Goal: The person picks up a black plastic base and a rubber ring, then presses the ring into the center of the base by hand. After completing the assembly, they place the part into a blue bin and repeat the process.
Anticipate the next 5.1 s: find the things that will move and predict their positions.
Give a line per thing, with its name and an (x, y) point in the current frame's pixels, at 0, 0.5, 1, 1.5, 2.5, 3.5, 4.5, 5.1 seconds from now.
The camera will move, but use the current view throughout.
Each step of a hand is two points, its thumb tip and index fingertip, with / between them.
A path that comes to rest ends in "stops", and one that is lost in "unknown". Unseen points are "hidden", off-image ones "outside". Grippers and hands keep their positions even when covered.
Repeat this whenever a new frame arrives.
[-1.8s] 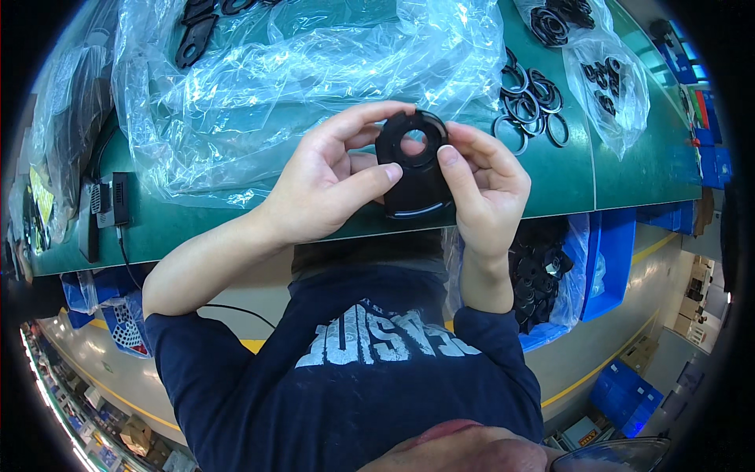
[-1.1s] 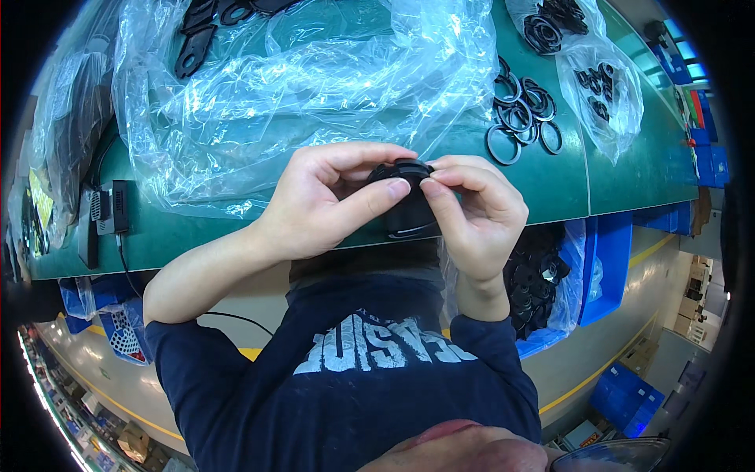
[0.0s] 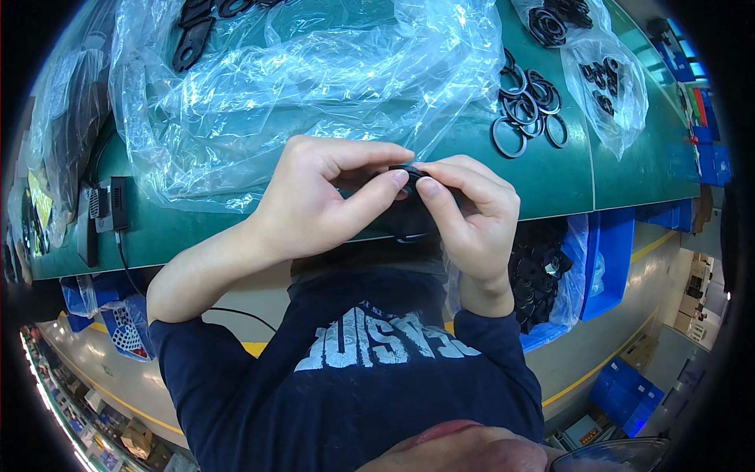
black plastic base with ring: (407, 205) (406, 217) (421, 195) (418, 185) (412, 198) (405, 207) (452, 193) (432, 211)
left hand: (394, 176)/(407, 167) (390, 178)/(398, 170) (401, 182)/(413, 157) (398, 188)/(410, 149) (393, 174)/(413, 156) (387, 170)/(399, 164) (395, 217)/(412, 210) (394, 206)/(415, 181)
right hand: (423, 181)/(422, 167) (416, 182)/(415, 175) (436, 162)/(430, 147) (425, 165)/(440, 143) (429, 176)/(432, 166) (416, 175)/(414, 170) (454, 242)/(457, 231) (446, 239)/(457, 228)

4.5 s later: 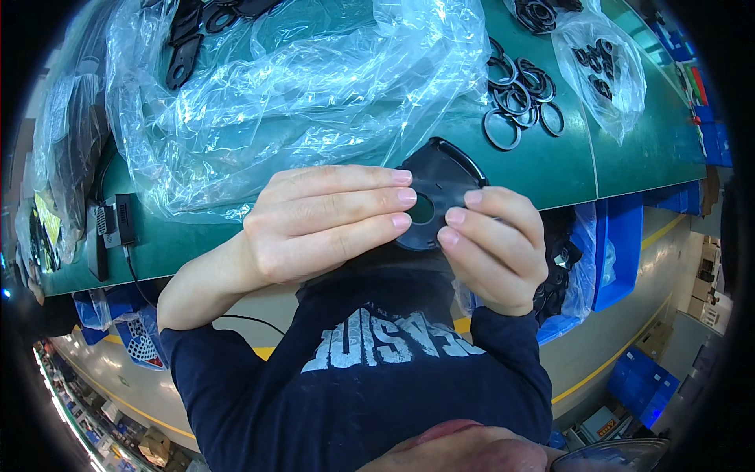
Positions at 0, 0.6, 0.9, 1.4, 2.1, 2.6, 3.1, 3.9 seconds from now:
black plastic base with ring: (438, 191) (420, 210) (421, 187) (416, 181) (415, 186) (450, 236) (537, 271) (529, 289)
left hand: (382, 219)/(396, 212) (382, 208)/(399, 182) (395, 204)/(407, 185) (396, 210)/(412, 178) (394, 189)/(396, 193) (387, 200)/(407, 184) (348, 168)/(367, 159) (336, 171)/(355, 158)
right hand: (446, 240)/(445, 230) (437, 238)/(446, 227) (446, 190)/(460, 156) (413, 180)/(420, 137) (433, 186)/(434, 145) (467, 237)/(473, 196) (539, 270)/(549, 270) (520, 292)/(520, 297)

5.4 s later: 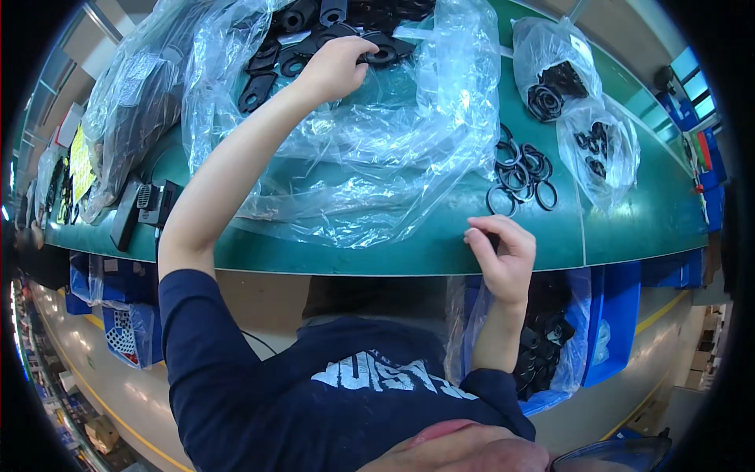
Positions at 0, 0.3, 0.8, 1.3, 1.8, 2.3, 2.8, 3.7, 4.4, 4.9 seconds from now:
black plastic base: (385, 51) (390, 57) (386, 46) (357, 93) (392, 218) (392, 213) (404, 218) (407, 242) (407, 227) (410, 234)
small black disc insert: hidden hidden hidden hidden hidden (591, 131) (409, 192) (409, 223) (407, 206) (416, 212)
black rubber ring: (501, 201) (501, 201) (501, 201) (501, 201) (501, 201) (501, 201) (501, 201) (500, 202) (474, 219) (432, 218)
left hand: (364, 67)/(380, 48) (363, 69)/(398, 49) (381, 53)/(371, 37) (370, 71)/(360, 70) (404, 203)/(403, 195) (381, 182)/(397, 186) (389, 187)/(415, 187) (400, 222)/(412, 219) (395, 199)/(410, 201) (400, 210)/(418, 204)
right hand: (473, 235)/(476, 225) (475, 243)/(476, 231) (488, 238)/(488, 232) (479, 247)/(479, 240) (585, 136)/(588, 133) (586, 137)/(588, 136) (425, 229)/(419, 204) (494, 213)/(501, 204) (469, 235)/(487, 197) (431, 239)/(450, 187)

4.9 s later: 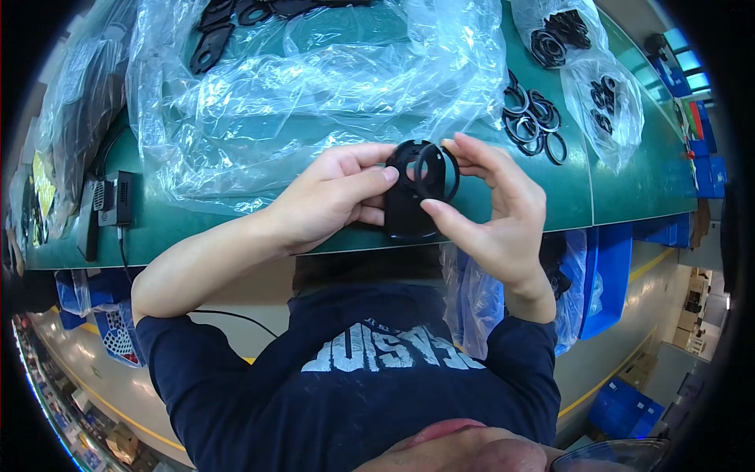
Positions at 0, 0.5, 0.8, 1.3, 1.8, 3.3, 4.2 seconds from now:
black plastic base: (410, 195) (408, 199) (410, 205) (411, 214) (407, 221) (408, 190) (406, 219)
black rubber ring: (436, 175) (415, 173) (420, 179) (420, 193) (415, 202) (414, 171) (406, 191)
left hand: (397, 168)/(416, 157) (400, 175)/(418, 162) (401, 187)/(420, 173) (405, 196)/(415, 188) (402, 189)/(416, 195) (401, 200)/(410, 166) (398, 185)/(413, 175)
right hand: (438, 202)/(460, 138) (421, 199)/(430, 153) (427, 180)/(433, 143) (422, 176)/(418, 162) (414, 178)/(410, 172) (423, 193)/(448, 154) (421, 196)/(424, 177)

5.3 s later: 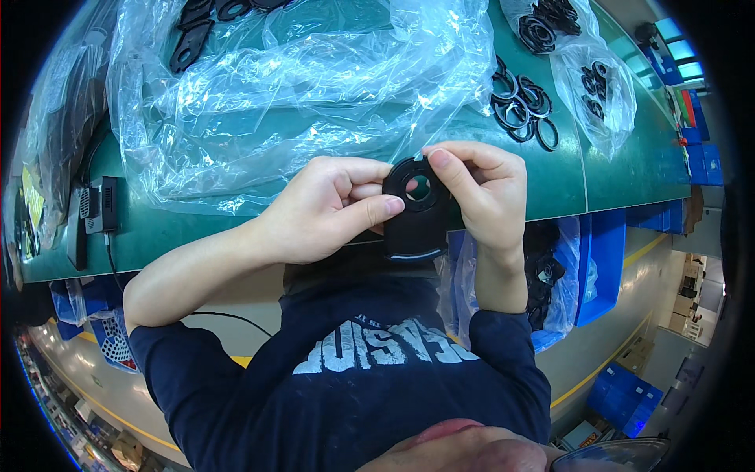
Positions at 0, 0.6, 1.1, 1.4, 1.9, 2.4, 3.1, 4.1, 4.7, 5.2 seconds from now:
black plastic base: (415, 211) (416, 201) (416, 214) (429, 237) (523, 273) hidden hidden hidden hidden hidden
small black disc insert: (418, 188) (416, 178) (411, 193) (428, 226) hidden hidden hidden hidden hidden hidden
black rubber ring: (416, 186) (415, 177) (413, 192) (429, 225) hidden hidden hidden hidden hidden hidden
black plastic base: hidden hidden hidden hidden hidden hidden outside outside (317, 35) (329, 43)
small black disc insert: hidden hidden hidden hidden hidden hidden hidden hidden (581, 100) (598, 104)
left hand: (395, 208)/(408, 189) (395, 201)/(409, 174) (392, 184)/(404, 180) (391, 211)/(397, 215) (348, 182)/(366, 178) (361, 181)/(381, 177) outside outside (294, 32)/(325, 15) (321, 20)/outside
right hand: (432, 160)/(426, 144) (429, 169)/(436, 131) (432, 204)/(427, 157) (450, 233)/(449, 199) (531, 275)/(535, 275) (517, 253)/(521, 245) (502, 183)/(505, 172) (568, 135)/(566, 128) (572, 101)/(578, 101) (584, 95)/(591, 93)

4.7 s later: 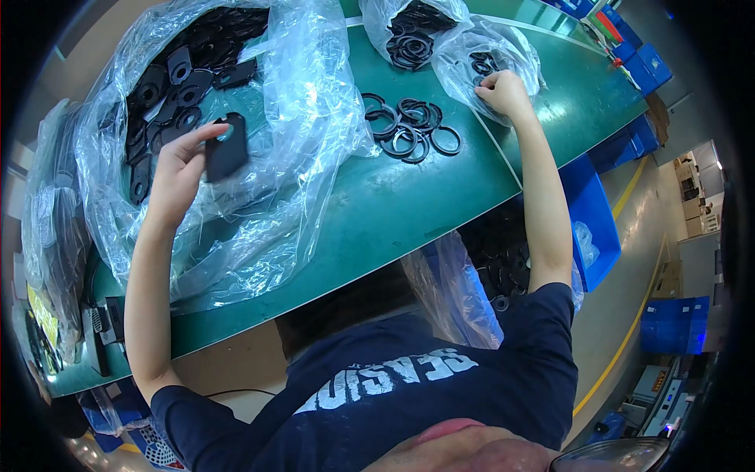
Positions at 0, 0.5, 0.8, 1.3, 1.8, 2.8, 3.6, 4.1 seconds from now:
black plastic base: (225, 147) (226, 159) (275, 192) (317, 222) (328, 249) hidden (330, 251) (330, 253)
small black disc insert: (486, 85) (498, 81) (443, 81) (314, 200) (329, 227) hidden (331, 233) (331, 235)
black rubber ring: (445, 140) (445, 140) (445, 140) (445, 140) (445, 140) hidden (440, 146) (428, 151)
left hand: (208, 152)/(224, 129) (213, 145)/(212, 124) (267, 178)/(261, 144) (302, 211)/(311, 183) (316, 233)/(329, 213) unknown
right hand: (478, 91)/(485, 88) (480, 81)/(487, 75) (461, 84)/(457, 84) (336, 189)/(337, 184) (348, 221)/(349, 208) (424, 128)/(424, 121) (407, 128)/(408, 128) (425, 158)/(415, 137)

